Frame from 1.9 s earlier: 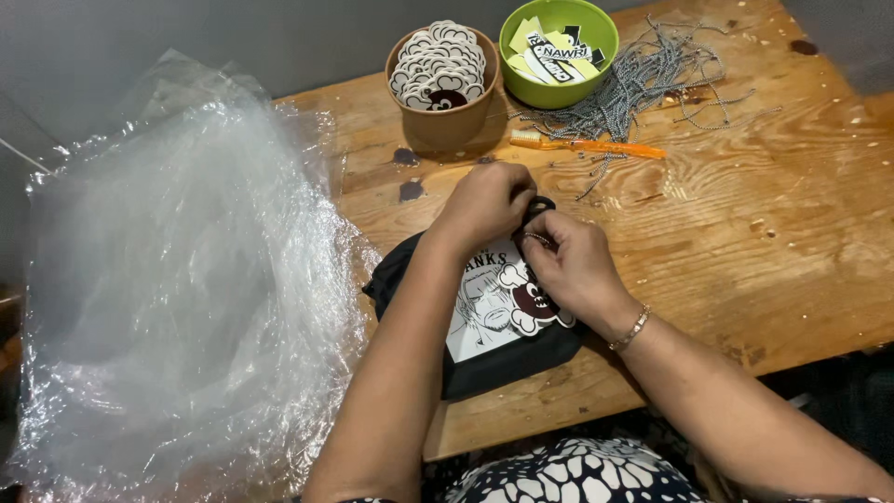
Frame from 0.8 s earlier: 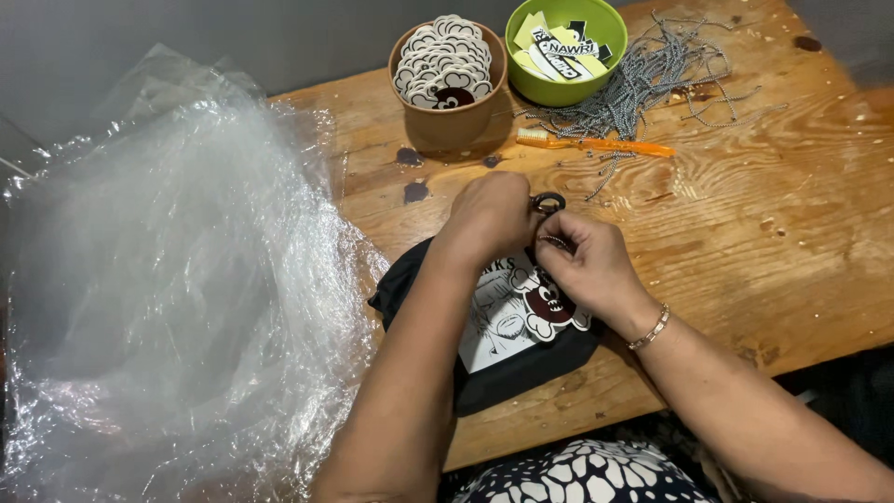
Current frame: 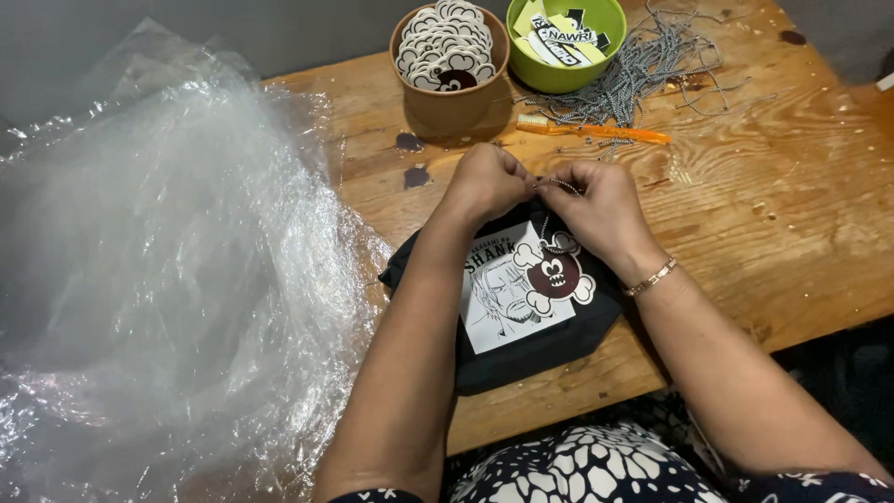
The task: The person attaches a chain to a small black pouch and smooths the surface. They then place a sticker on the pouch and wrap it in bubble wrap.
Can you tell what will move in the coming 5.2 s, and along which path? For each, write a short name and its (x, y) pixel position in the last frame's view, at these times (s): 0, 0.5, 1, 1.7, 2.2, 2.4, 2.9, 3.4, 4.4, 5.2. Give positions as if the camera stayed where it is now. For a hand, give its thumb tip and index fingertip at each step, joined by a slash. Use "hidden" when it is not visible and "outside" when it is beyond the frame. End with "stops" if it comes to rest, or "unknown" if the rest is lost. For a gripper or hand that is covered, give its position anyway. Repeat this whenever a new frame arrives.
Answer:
left hand: (537, 192)/(534, 190) (544, 196)/(539, 188) (546, 197)/(542, 191) (543, 198)/(545, 185) (546, 197)/(545, 179) (547, 201)/(544, 180) (542, 196)/(542, 177) (542, 196)/(544, 176) (534, 194)/(531, 169) (537, 198)/(528, 166)

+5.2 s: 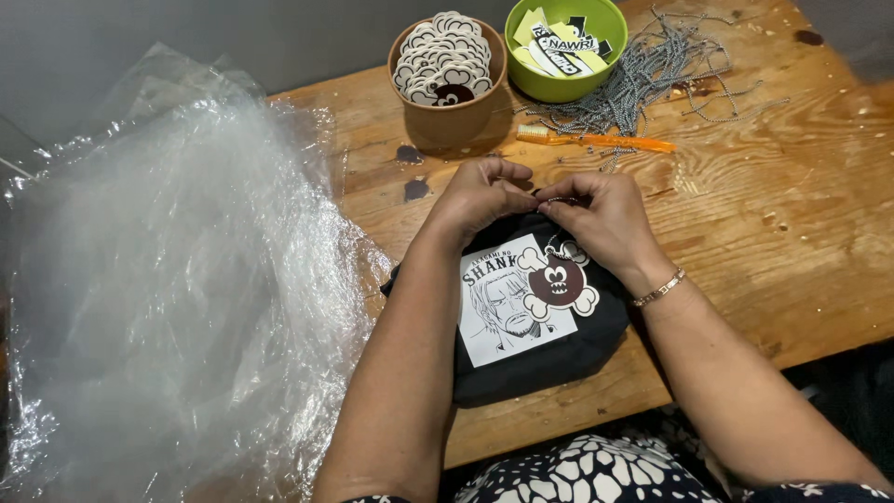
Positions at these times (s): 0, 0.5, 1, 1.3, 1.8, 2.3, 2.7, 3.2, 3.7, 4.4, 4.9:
left hand: (537, 208)/(529, 175) (537, 209)/(528, 174) (539, 210)/(529, 178) (543, 213)/(538, 183) (549, 214)/(544, 199) (543, 199)/(545, 202) (543, 204)/(545, 201) (537, 207)/(545, 207) (538, 206)/(545, 198) stops
right hand: (544, 208)/(538, 193) (536, 208)/(538, 190) (538, 203)/(538, 187) (543, 202)/(542, 191) (550, 201)/(548, 191) (557, 195)/(551, 186) (554, 195)/(549, 188) (556, 202)/(554, 188) (553, 191)/(556, 181) (545, 200)/(542, 193) (549, 210)/(546, 203)

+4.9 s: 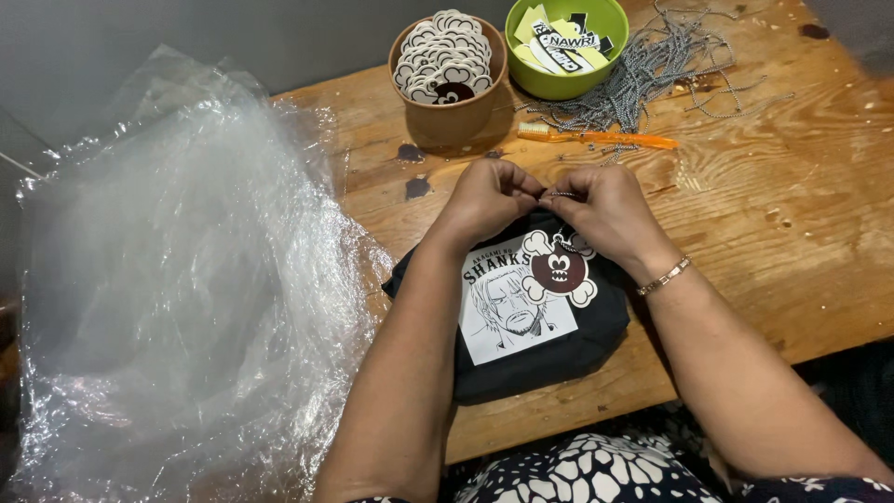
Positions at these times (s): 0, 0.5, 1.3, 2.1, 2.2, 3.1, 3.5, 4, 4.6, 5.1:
silver ball chain: (557, 194) (560, 194) (560, 195) (545, 206) (543, 204) (549, 220) (556, 206) (539, 192) (563, 213) (554, 197)
left hand: (539, 207)/(547, 193) (539, 209)/(541, 190) (535, 210)/(532, 179) (530, 187)/(532, 165) (533, 189)/(537, 163) (551, 215)/(563, 200) (562, 222)/(566, 203) (559, 214)/(553, 199) (556, 210)/(550, 187) (557, 203)/(546, 169)
right hand: (549, 207)/(546, 200) (542, 204)/(537, 197) (539, 209)/(540, 195) (553, 181)/(544, 190) (556, 182)/(543, 194) (540, 180)/(533, 194) (558, 156)/(546, 154) (539, 227)/(564, 189) (560, 298)/(571, 243) (550, 225)/(563, 177)

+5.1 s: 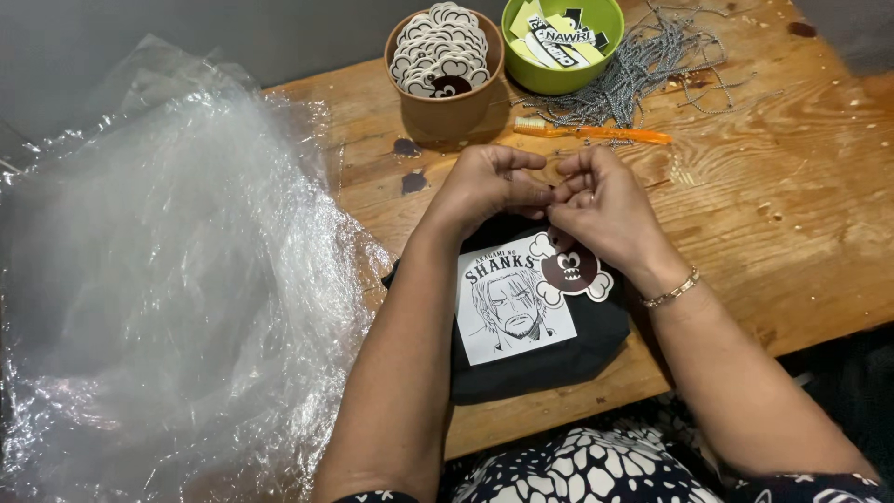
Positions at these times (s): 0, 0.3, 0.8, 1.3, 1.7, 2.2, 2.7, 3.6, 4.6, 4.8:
silver ball chain: (552, 193) (553, 194) (543, 186) (567, 187) (575, 186) (561, 201) (561, 197) (556, 200) (562, 198) (564, 192)
left hand: (555, 199)/(542, 166) (542, 205)/(548, 160) (548, 175)/(537, 145) (566, 181)/(558, 171) (580, 189)/(575, 167) (563, 188)/(556, 178) (566, 210)/(554, 205) (556, 186)/(560, 189) (557, 181)/(558, 173) (554, 178)/(555, 176)
right hand: (548, 220)/(561, 173) (567, 205)/(555, 196) (560, 206)/(559, 199) (579, 177)/(576, 178) (556, 199)/(552, 196) (564, 191)/(567, 193) (569, 191)/(569, 190) (561, 197)/(558, 191) (558, 204)/(560, 191) (561, 197)/(563, 183)

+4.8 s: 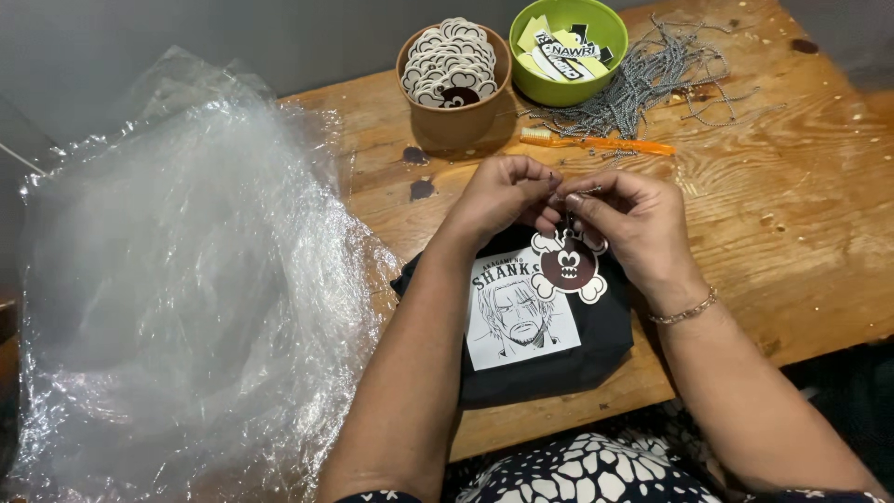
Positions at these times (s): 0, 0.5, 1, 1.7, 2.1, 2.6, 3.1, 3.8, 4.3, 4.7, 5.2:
silver ball chain: (568, 198) (567, 192) (568, 192) (568, 208) (570, 213) (566, 208) (557, 210) (558, 204) (557, 206) (555, 208) (557, 213)
left hand: (558, 185)/(560, 183) (566, 192)/(562, 187) (577, 197)/(567, 187) (570, 216)/(564, 204) (575, 227)/(571, 209) (562, 214)/(567, 207) (564, 202)/(567, 204) (561, 192)/(560, 203) (560, 193)/(562, 193) (561, 190)/(557, 196) (556, 180)/(551, 192)
right hand: (566, 203)/(568, 189) (573, 194)/(577, 186) (569, 212)/(564, 202) (570, 200)/(574, 198) (564, 207)/(573, 201) (564, 205)/(573, 189) (568, 207)/(559, 207) (571, 206)/(568, 204) (569, 212)/(566, 208) (572, 212)/(569, 209) (570, 239)/(569, 233)

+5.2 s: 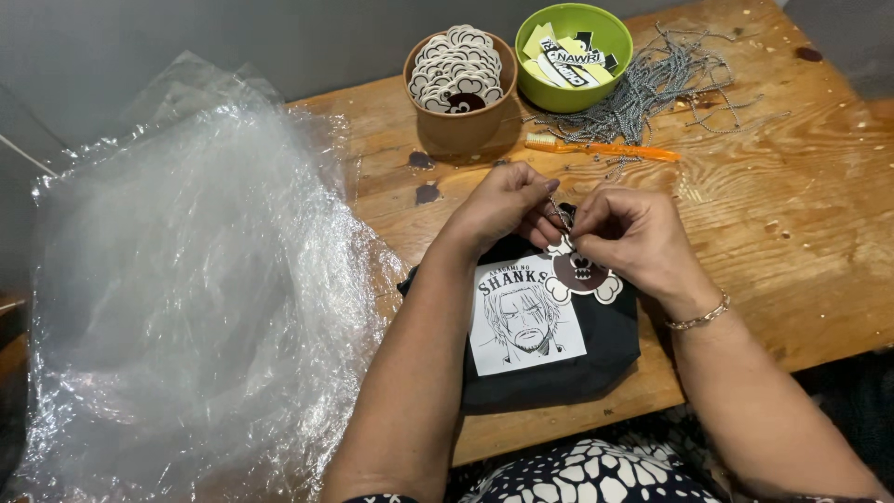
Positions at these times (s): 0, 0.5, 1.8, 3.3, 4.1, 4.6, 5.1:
skull and crossbones tag: (581, 267) (578, 263) (583, 283) (559, 297) (593, 301) stops
silver ball chain: (562, 218) (574, 217) (578, 242) (567, 248) (575, 252) (575, 252) hidden
left hand: (560, 185)/(556, 197) (577, 228)/(572, 206) (583, 283)/(556, 251) (542, 249)/(531, 231) (565, 273)/(542, 273) (532, 257)/(529, 243) (526, 255)/(531, 234)
right hand: (574, 244)/(574, 238) (604, 191)/(598, 199) (590, 244)/(586, 234) (568, 276)/(579, 257) (595, 246)/(604, 247) (565, 243)/(558, 207) (557, 254)/(549, 235)

